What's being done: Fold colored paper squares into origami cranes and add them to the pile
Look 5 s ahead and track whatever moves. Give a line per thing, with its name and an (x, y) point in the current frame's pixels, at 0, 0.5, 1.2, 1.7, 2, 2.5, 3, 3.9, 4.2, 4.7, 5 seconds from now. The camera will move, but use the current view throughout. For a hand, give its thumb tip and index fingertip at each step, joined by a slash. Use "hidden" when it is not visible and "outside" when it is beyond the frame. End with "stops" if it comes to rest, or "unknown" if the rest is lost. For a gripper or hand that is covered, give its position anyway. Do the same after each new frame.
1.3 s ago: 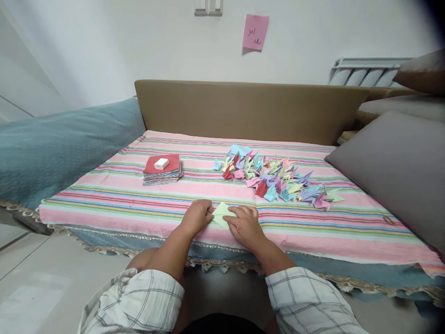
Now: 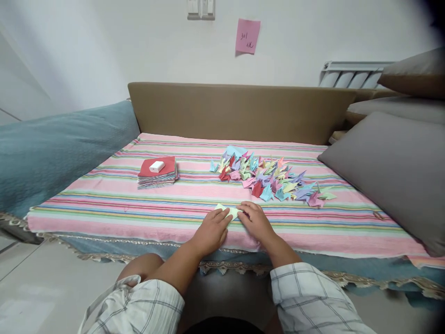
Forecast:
light green origami paper: (229, 212) (229, 212) (228, 212) (229, 212) (231, 212) (226, 212) (228, 212) (231, 213) (225, 212) (221, 216) (221, 216)
left hand: (225, 230)/(234, 217) (225, 231)/(234, 218) (225, 232)/(235, 218) (227, 232)/(236, 216) (227, 233)/(236, 216) (226, 232)/(235, 215) (226, 232)/(234, 212) (225, 233)/(233, 220) (225, 234)/(233, 216) (205, 237)/(214, 219) (218, 222)/(219, 205)
right hand: (239, 212)/(235, 207) (238, 211)/(236, 213) (237, 212)/(237, 214) (242, 212)/(243, 212) (252, 209)/(244, 202) (238, 227)/(231, 206) (238, 229)/(232, 208) (246, 218)/(246, 212) (226, 233)/(226, 210) (225, 236)/(225, 214) (226, 236)/(225, 214)

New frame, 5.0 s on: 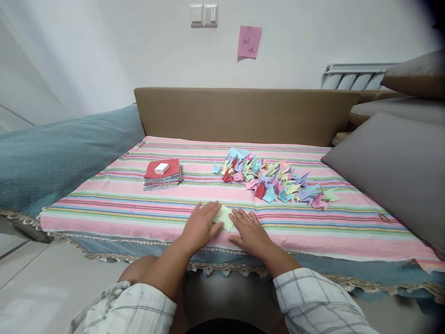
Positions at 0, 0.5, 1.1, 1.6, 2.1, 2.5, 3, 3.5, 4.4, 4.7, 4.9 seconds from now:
light green origami paper: (225, 217) (231, 218) (228, 216) (222, 216) (223, 216) (224, 216) (226, 212) (227, 212) (236, 213) (234, 214) (232, 214)
left hand: (222, 223)/(222, 206) (236, 239)/(233, 212) (223, 209)/(224, 211) (211, 207)/(213, 205) unknown
right hand: (229, 237)/(228, 215) (235, 238)/(234, 212) (240, 214)/(239, 208) (233, 220)/(230, 216) (233, 220)/(230, 216) (233, 221)/(229, 213) (232, 221)/(229, 211) (233, 221)/(229, 212) (245, 222)/(237, 207) (238, 215)/(239, 220) (238, 215)/(238, 220)

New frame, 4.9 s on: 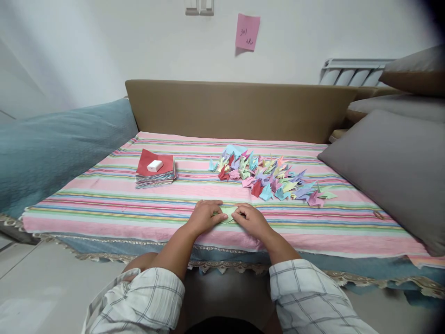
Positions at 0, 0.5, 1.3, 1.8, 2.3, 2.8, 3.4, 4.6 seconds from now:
left hand: (227, 217)/(224, 218) (225, 218)/(223, 221) (217, 216)/(215, 222) (216, 218)/(211, 219) (217, 218)/(211, 218) (208, 215)/(208, 208) (222, 219)/(229, 205) (225, 218)/(232, 210)

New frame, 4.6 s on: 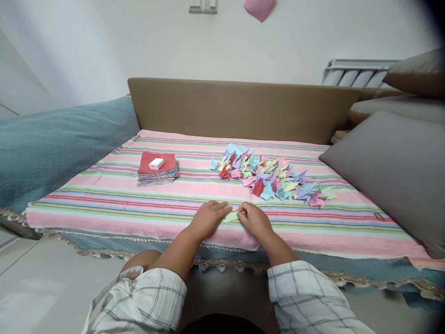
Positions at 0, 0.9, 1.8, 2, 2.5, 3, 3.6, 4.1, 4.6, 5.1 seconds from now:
left hand: (225, 216)/(232, 209) (224, 215)/(226, 211) (227, 231)/(235, 215) (227, 241)/(235, 215) (226, 236)/(234, 216) (225, 240)/(234, 214) (225, 236)/(232, 213) (217, 235)/(221, 208) (210, 238)/(223, 220) (210, 238)/(223, 220)
right hand: (240, 214)/(239, 213) (243, 215)/(237, 215) (252, 216)/(244, 215) (248, 217)/(239, 208) (221, 242)/(216, 220) (226, 243)/(226, 218) (225, 232)/(226, 210) (226, 230)/(227, 211) (229, 234)/(225, 222) (237, 228)/(235, 220)

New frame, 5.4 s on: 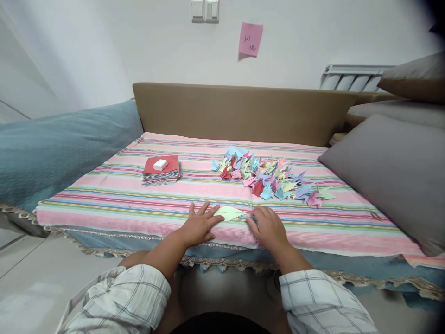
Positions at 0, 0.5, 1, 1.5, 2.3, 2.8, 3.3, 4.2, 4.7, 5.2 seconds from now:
light green origami paper: (229, 213) (219, 213) (218, 214) (226, 214) (229, 214) (231, 214) (229, 212) (230, 212) (228, 213) (223, 214)
left hand: (211, 236)/(223, 219) (206, 235)/(222, 218) (209, 222)/(216, 206) (214, 231)/(228, 212) (214, 232)/(230, 220) (217, 231)/(231, 220) (219, 230)/(232, 217) (223, 229)/(231, 219) (217, 232)/(231, 220) (207, 231)/(221, 219)
right hand: (246, 219)/(247, 215) (223, 235)/(221, 213) (222, 235)/(221, 214) (231, 231)/(226, 221) (237, 224)/(233, 219) (239, 221)/(237, 213) (231, 228)/(229, 214) (230, 232)/(230, 212) stops

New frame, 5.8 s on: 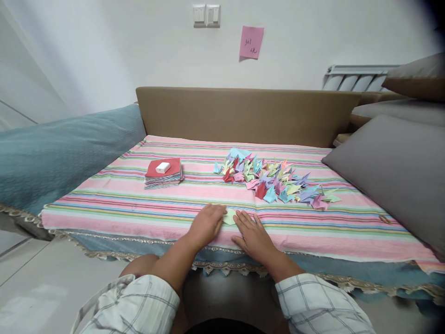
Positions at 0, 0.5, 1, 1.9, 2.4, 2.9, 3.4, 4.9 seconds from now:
left hand: (221, 217)/(227, 212) (231, 223)/(234, 212) (233, 224)/(234, 213) (230, 224)/(232, 211) (228, 227)/(228, 223) (228, 223)/(228, 223) (229, 222)/(225, 223) (224, 218)/(229, 219)

